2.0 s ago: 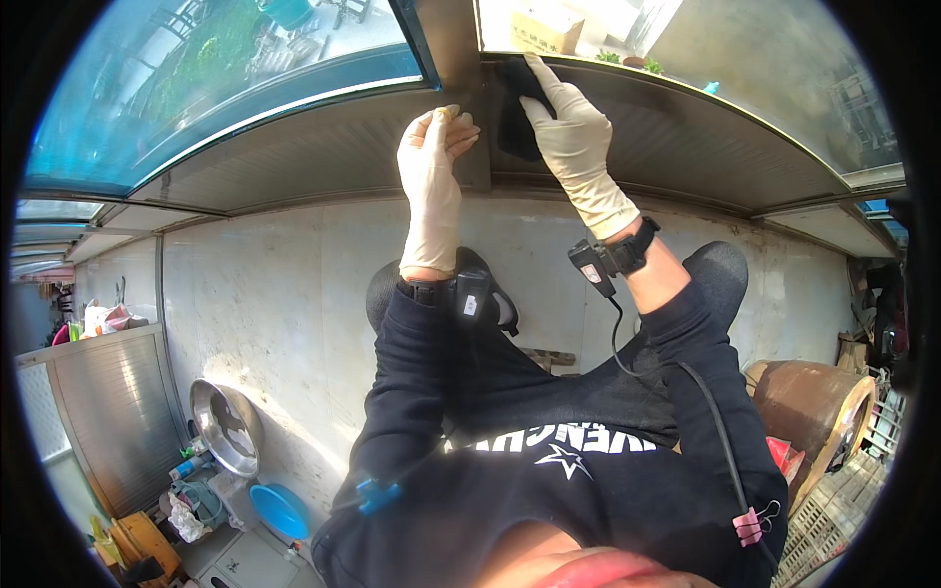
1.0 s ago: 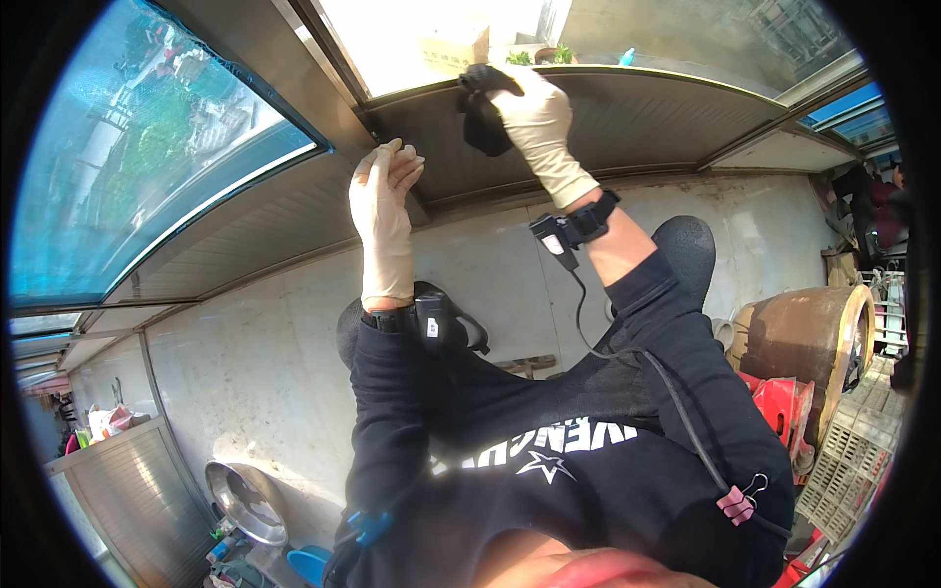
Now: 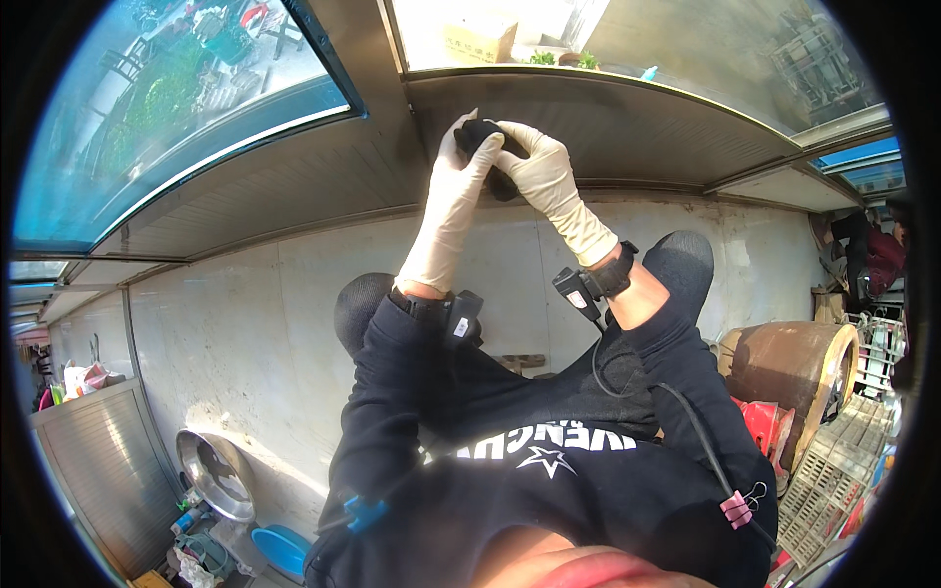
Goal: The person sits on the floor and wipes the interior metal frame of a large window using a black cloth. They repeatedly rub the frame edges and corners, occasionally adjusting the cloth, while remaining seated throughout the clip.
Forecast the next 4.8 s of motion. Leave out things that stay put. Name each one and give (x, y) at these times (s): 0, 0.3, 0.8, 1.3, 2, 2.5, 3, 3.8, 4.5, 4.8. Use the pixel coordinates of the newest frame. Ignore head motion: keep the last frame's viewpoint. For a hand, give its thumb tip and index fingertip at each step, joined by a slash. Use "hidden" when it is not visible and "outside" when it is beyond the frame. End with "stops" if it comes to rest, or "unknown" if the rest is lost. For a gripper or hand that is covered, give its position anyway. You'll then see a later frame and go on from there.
black cloth: (485, 150) (470, 161) (480, 172) (472, 171) (472, 163) (468, 166) (462, 165) (457, 165) (458, 156) (455, 169)
steel wool scrubber: hidden (555, 155) (506, 150) (513, 76) (526, 80) (525, 82) (496, 76) (518, 78) (444, 78) (557, 90)
left hand: (485, 136)/(473, 119) (458, 128)/(460, 132) (489, 144)/(482, 144) (479, 137)/(475, 141) (478, 136)/(473, 139) (470, 138)/(467, 141) (465, 135)/(462, 140) (458, 138)/(456, 144) (462, 136)/(459, 137) (457, 139)/(454, 143)
right hand: (489, 146)/(493, 120) (559, 114)/(544, 109) (502, 146)/(496, 125) (519, 80)/(511, 62) (535, 81)/(514, 66) (533, 82)/(516, 66) (515, 79)/(502, 66) (526, 78)/(510, 63) (461, 82)/(448, 71) (565, 93)/(555, 78)

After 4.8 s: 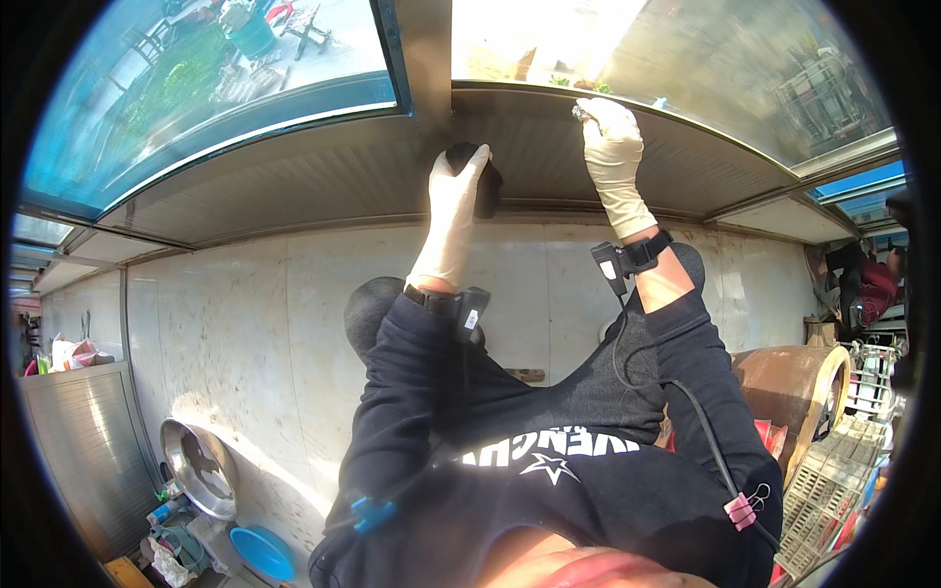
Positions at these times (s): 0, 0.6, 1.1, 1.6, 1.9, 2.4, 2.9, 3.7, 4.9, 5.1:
black cloth: (479, 178) (476, 178) (512, 189) (535, 213) (518, 193) (546, 193) (523, 172) (651, 119) (592, 159) (567, 169)
steel wool scrubber: (581, 112) (545, 95) (564, 167) (542, 165) (527, 165) hidden hidden (510, 177) (507, 182) (504, 191)
left hand: (485, 149)/(480, 154) (481, 149)/(478, 152) (517, 155)/(515, 159) (535, 169)/(538, 179) (497, 152)/(508, 161) (511, 157)/(516, 167) (498, 157)/(507, 159) (481, 163)/(504, 174) (480, 175)/(494, 179) (479, 185)/(494, 188)
right hand: (588, 116)/(580, 101) (561, 99)/(550, 85) (559, 166)/(565, 143) (540, 168)/(532, 153) (542, 191)/(557, 171) (561, 207)/(562, 183) (515, 198)/(525, 138) (634, 119)/(640, 99) (599, 145)/(610, 146) (580, 153)/(586, 155)

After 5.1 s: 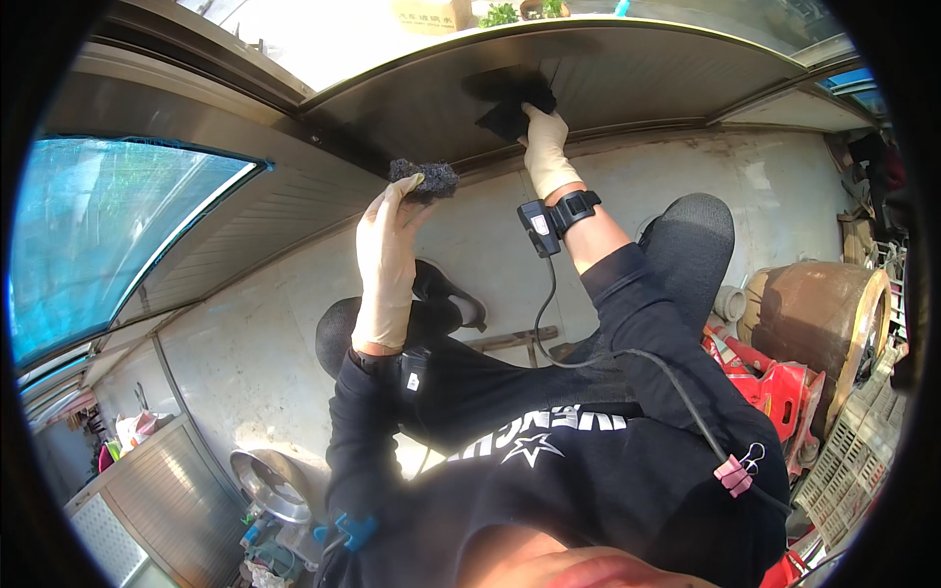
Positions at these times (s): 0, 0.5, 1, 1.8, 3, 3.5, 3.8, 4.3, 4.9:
black cloth: (515, 113) (520, 109) (515, 84) (464, 112) (398, 143) (384, 136) (441, 154) (461, 147) (517, 156)
steel wool scrubber: (425, 181) (434, 172) (435, 164) (405, 170) (356, 194) (363, 190) (382, 189) (382, 188) (387, 183)
left hand: (392, 188)/(414, 180) (407, 177)/(424, 169) (411, 171)/(424, 164) (399, 176)/(408, 165) (369, 203)/(368, 188) (376, 193)/(374, 182) (385, 192)/(384, 182) stops
right hand: (523, 92)/(533, 90) (534, 81)/(537, 101) (537, 64)/(553, 80) (478, 97)/(494, 96) (394, 140)/(421, 126) (380, 138)/(403, 124) (444, 142)/(463, 143) (464, 122)/(478, 132) (524, 147)/(533, 156)

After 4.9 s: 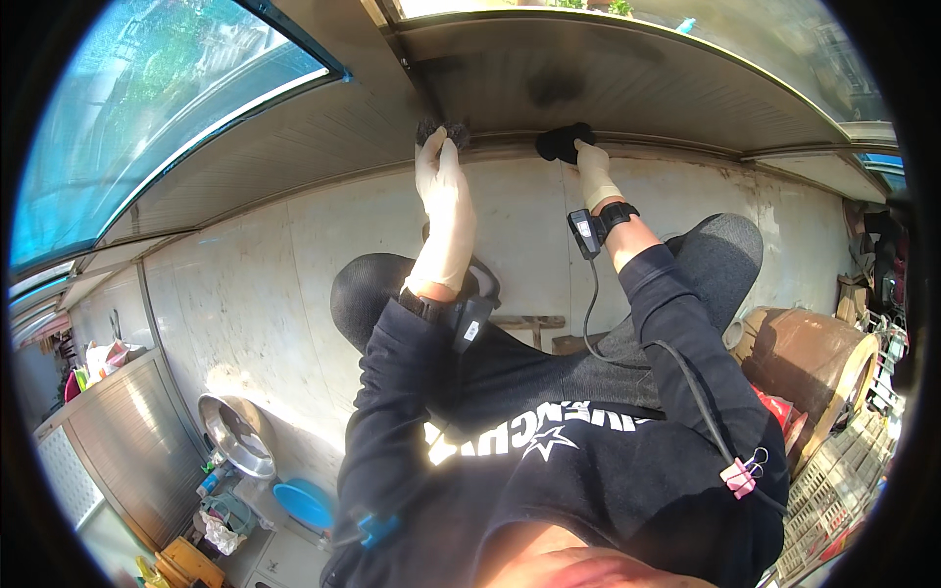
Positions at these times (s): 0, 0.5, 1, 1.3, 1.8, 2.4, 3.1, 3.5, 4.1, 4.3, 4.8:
black cloth: (562, 143) (544, 115) (533, 124) (527, 136) (515, 119) (528, 95) (499, 167) (509, 179) (529, 208) (525, 200) (517, 190)
steel wool scrubber: (444, 135) (449, 135) (464, 131) (464, 129) (445, 122) (466, 121) (456, 136) (478, 133) (526, 147) (534, 152) (546, 109)
left hand: (444, 142)/(442, 132) (447, 142)/(445, 132) (456, 140)/(451, 130) (456, 138)/(450, 129) (441, 129)/(437, 120) (465, 130)/(460, 118) (490, 132)/(474, 131) (515, 151)/(503, 140) (544, 185)/(537, 158) (540, 175)/(532, 143) (525, 164)/(519, 140)
right hand: (572, 136)/(577, 146) (563, 109)/(566, 114) (532, 119)/(548, 121) (538, 122)/(540, 129) (532, 114)/(546, 117) (544, 94)/(564, 91) (499, 169)/(510, 154) (547, 154)/(543, 148) (525, 163)/(526, 141) (531, 151)/(529, 140) (536, 105)/(546, 116)

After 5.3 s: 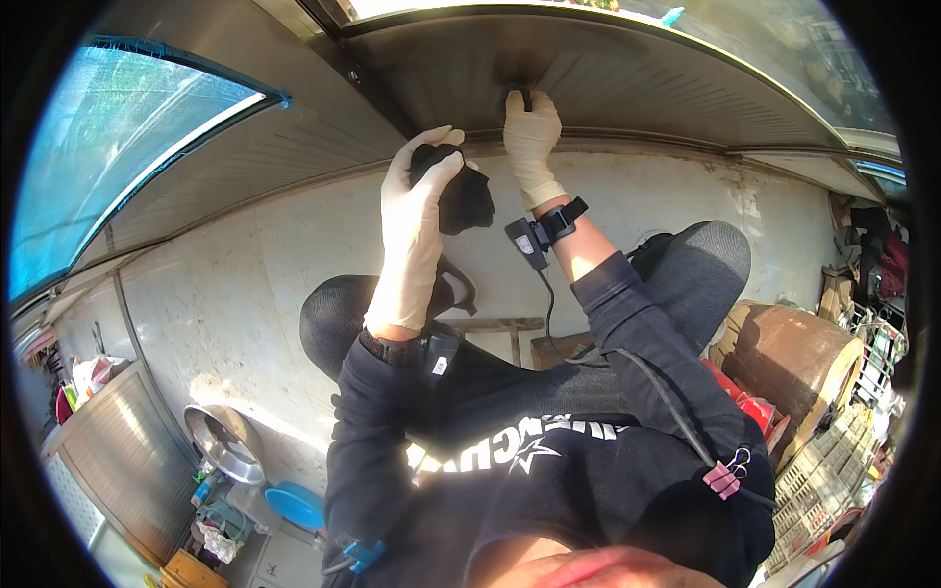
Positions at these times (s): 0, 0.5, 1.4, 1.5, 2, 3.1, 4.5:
black cloth: (457, 191) (461, 171) (463, 190) (470, 192) (467, 191) (477, 191) (482, 193)
steel wool scrubber: (525, 98) (525, 154) (535, 126) (546, 110) (583, 87) (605, 99) (677, 94)
left hand: (452, 158)/(447, 133) (452, 134)/(447, 112) (448, 143)/(445, 124) (454, 145)/(451, 126) (453, 149)/(450, 125) (462, 149)/(460, 125) (473, 147)/(468, 127)
right hand: (515, 87)/(524, 89) (523, 125)/(525, 140) (534, 108)/(543, 114) (547, 95)/(552, 100) (574, 85)/(580, 85) (598, 92)/(601, 95) (670, 94)/(672, 99)

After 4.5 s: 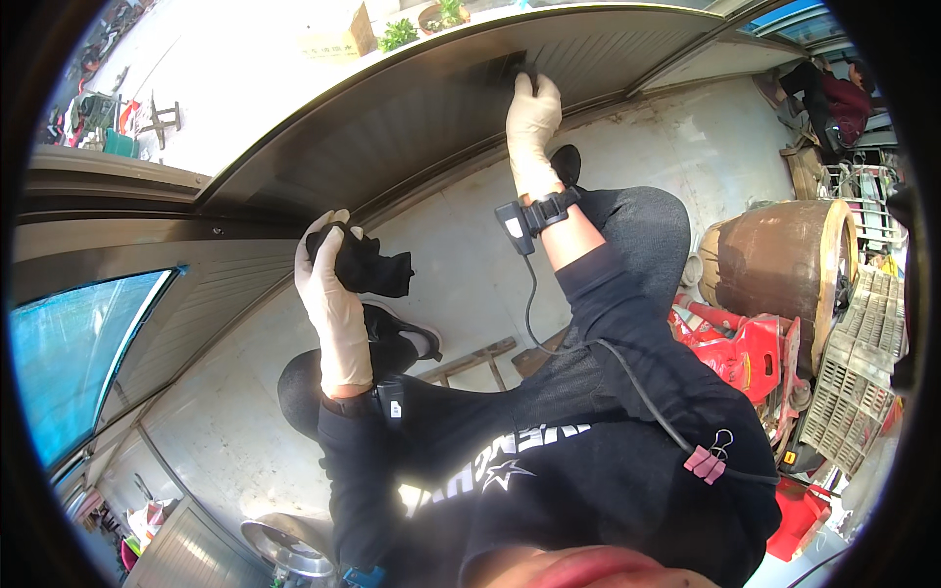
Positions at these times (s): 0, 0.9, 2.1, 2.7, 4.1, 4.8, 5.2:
black cloth: (365, 265) (374, 259) (313, 294) (291, 296) (362, 257) (370, 226) (283, 211)
steel wool scrubber: (526, 73) (554, 64) (360, 159) (353, 185) (403, 307) hidden hidden
left hand: (337, 232)/(332, 215) (348, 227)/(343, 211) (271, 274)/(269, 256) (248, 284)/(247, 266) (274, 252)/(292, 233) (224, 305)/(231, 281) (220, 312)/(224, 289)
right hand: (517, 78)/(527, 81) (547, 66)/(551, 69) (349, 161)/(367, 148) (336, 188)/(353, 181) (354, 254)/(349, 223) (369, 219)/(368, 208) (305, 225)/(291, 209)

